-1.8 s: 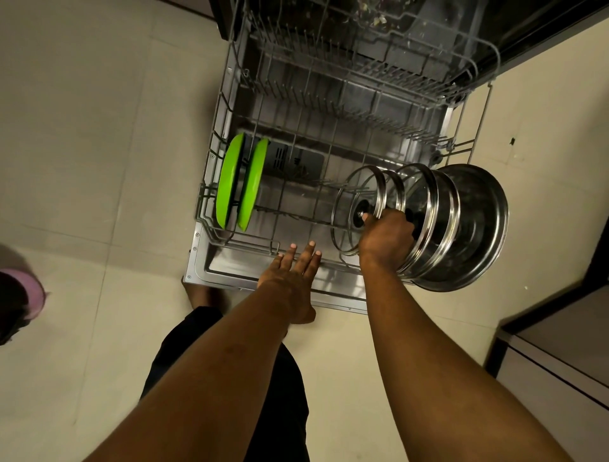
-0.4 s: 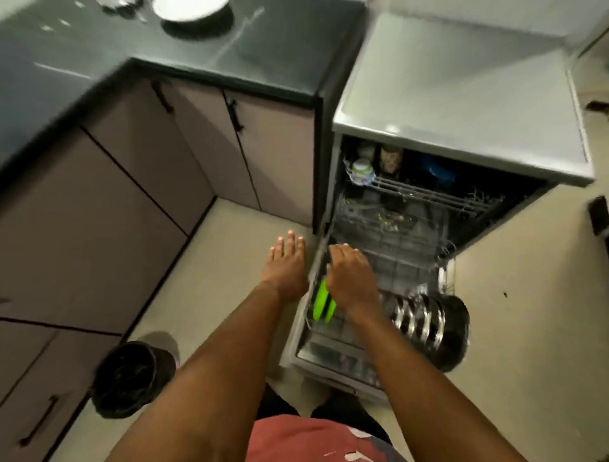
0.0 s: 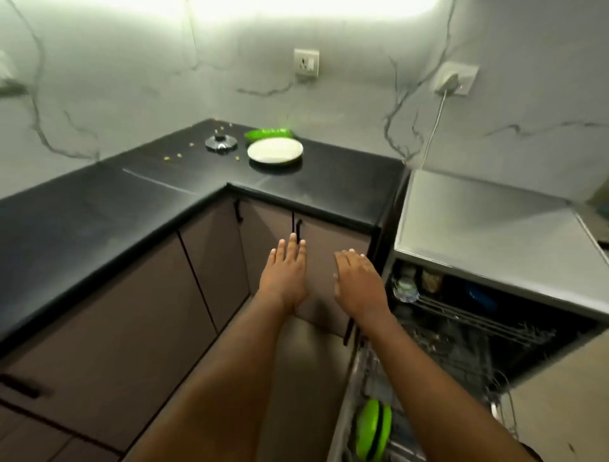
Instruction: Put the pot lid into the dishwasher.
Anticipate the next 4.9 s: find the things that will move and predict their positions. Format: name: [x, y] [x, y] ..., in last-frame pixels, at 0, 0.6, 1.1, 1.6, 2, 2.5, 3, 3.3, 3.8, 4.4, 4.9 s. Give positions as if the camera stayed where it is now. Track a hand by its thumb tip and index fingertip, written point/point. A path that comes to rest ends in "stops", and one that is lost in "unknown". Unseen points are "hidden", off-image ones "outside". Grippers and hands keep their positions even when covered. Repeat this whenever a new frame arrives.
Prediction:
small glass lid with black knob: [221, 143] [221, 143] [221, 143] [221, 143] [221, 143] [221, 143] [220, 144] [220, 145] [223, 144] [228, 156] [238, 187]
left hand: [301, 273]/[299, 236] [216, 216]/[217, 181] [207, 184]/[206, 161] [207, 169]/[204, 152] [207, 170]/[202, 150] [209, 167]/[209, 149] [210, 171]/[211, 153] [210, 171]/[211, 154] [209, 167]/[204, 149] [203, 170]/[197, 155] [211, 198]/[209, 178]
right hand: [339, 277]/[338, 254] [247, 202]/[255, 181] [236, 179]/[240, 166] [228, 159]/[229, 149] [226, 158]/[226, 151] [219, 141]/[222, 139] [215, 136]/[224, 135] [215, 136]/[224, 135] [218, 136]/[227, 134] [222, 144]/[234, 147] [229, 178]/[243, 177]

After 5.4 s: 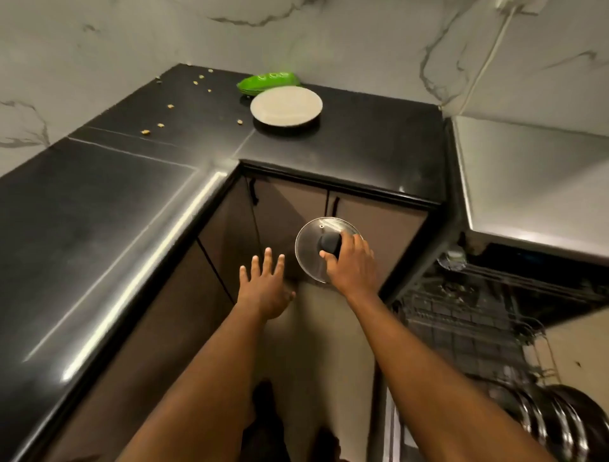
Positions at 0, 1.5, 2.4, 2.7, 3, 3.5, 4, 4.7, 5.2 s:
small glass lid with black knob: [327, 250] [532, 441] [499, 409] [496, 400] [496, 399] [495, 402] [503, 405] [503, 405] hidden
left hand: [294, 289]/[280, 250] outside/[495, 443] outside/[474, 446] outside/[474, 447] outside/[474, 448] outside/[462, 444] outside/[465, 440] [511, 451]/[496, 400] [461, 376]/[446, 324]
right hand: [323, 251]/[340, 236] [537, 439]/[530, 440] [505, 414]/[499, 419] [500, 411]/[508, 412] [498, 407]/[498, 404] [501, 411]/[497, 403] [497, 439]/[499, 427] [535, 451]/[540, 413] [491, 367]/[486, 327]

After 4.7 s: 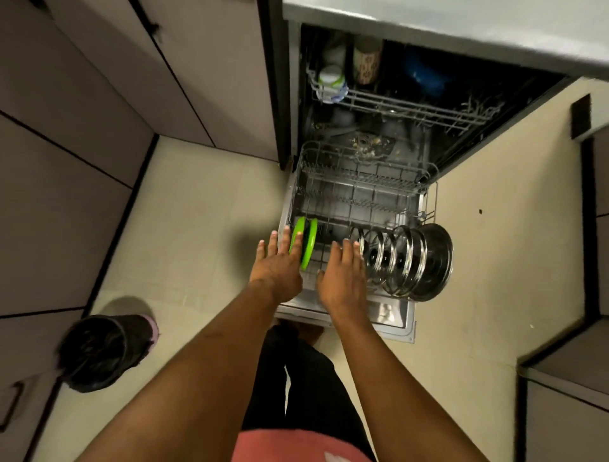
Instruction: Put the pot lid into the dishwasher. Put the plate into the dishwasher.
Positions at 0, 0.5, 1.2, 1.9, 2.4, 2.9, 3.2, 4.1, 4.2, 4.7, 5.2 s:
left hand: [297, 267]/[295, 225] [189, 188]/[167, 121] outside outside outside outside outside outside outside outside outside
right hand: [322, 266]/[338, 233] [222, 172]/[220, 120] outside outside outside outside outside outside outside outside outside

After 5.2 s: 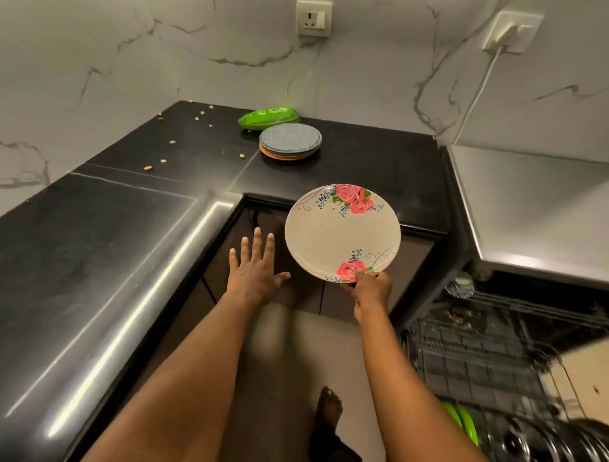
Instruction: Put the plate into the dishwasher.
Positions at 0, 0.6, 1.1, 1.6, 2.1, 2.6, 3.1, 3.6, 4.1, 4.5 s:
white plate with pink roses: [343, 233] [386, 326] [516, 436] [603, 455] [604, 403] [586, 374] [591, 372] [587, 371] [572, 379] [570, 380]
left hand: [288, 273]/[268, 235] [346, 380]/[318, 330] outside/[464, 434] [591, 460]/[549, 403] [570, 416]/[541, 381] [529, 401]/[509, 375] [518, 408]/[496, 381] [510, 408]/[493, 380] [508, 406]/[493, 379] [516, 401]/[500, 375]
right hand: [358, 275]/[363, 265] [423, 398]/[425, 377] outside outside outside outside outside outside [597, 385]/[601, 383] [599, 389]/[604, 381]

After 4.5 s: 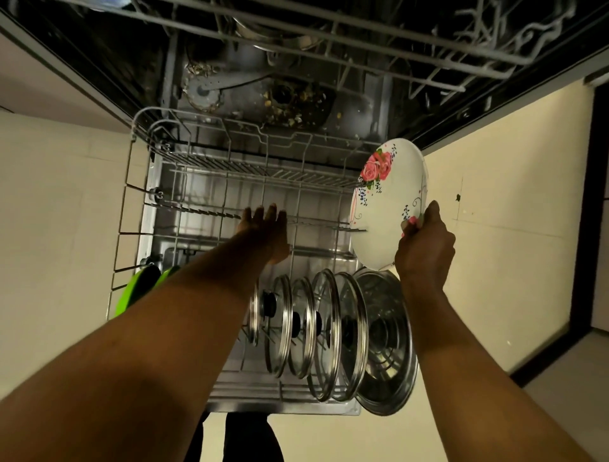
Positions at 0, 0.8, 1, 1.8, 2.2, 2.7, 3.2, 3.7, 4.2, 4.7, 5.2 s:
left hand: [285, 244]/[281, 203] [212, 362]/[190, 280] outside unknown
right hand: [411, 224]/[431, 208] [268, 359]/[313, 292] outside/[163, 425] unknown

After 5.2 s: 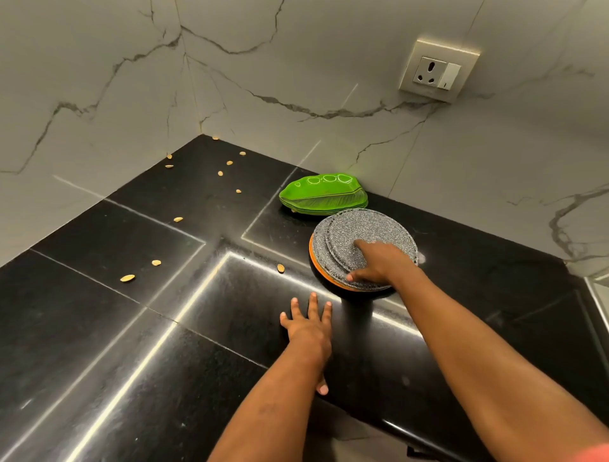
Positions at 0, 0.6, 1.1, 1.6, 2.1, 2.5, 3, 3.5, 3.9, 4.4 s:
grey speckled plate: [372, 244] [407, 207] [466, 311] [502, 396] outside outside outside outside outside outside
left hand: [319, 376]/[325, 300] [318, 387]/[326, 300] [330, 389]/[333, 308] outside/[402, 410] outside outside unknown
right hand: [348, 279]/[357, 246] [415, 233]/[409, 223] [489, 355]/[510, 347] outside/[552, 454] outside outside unknown

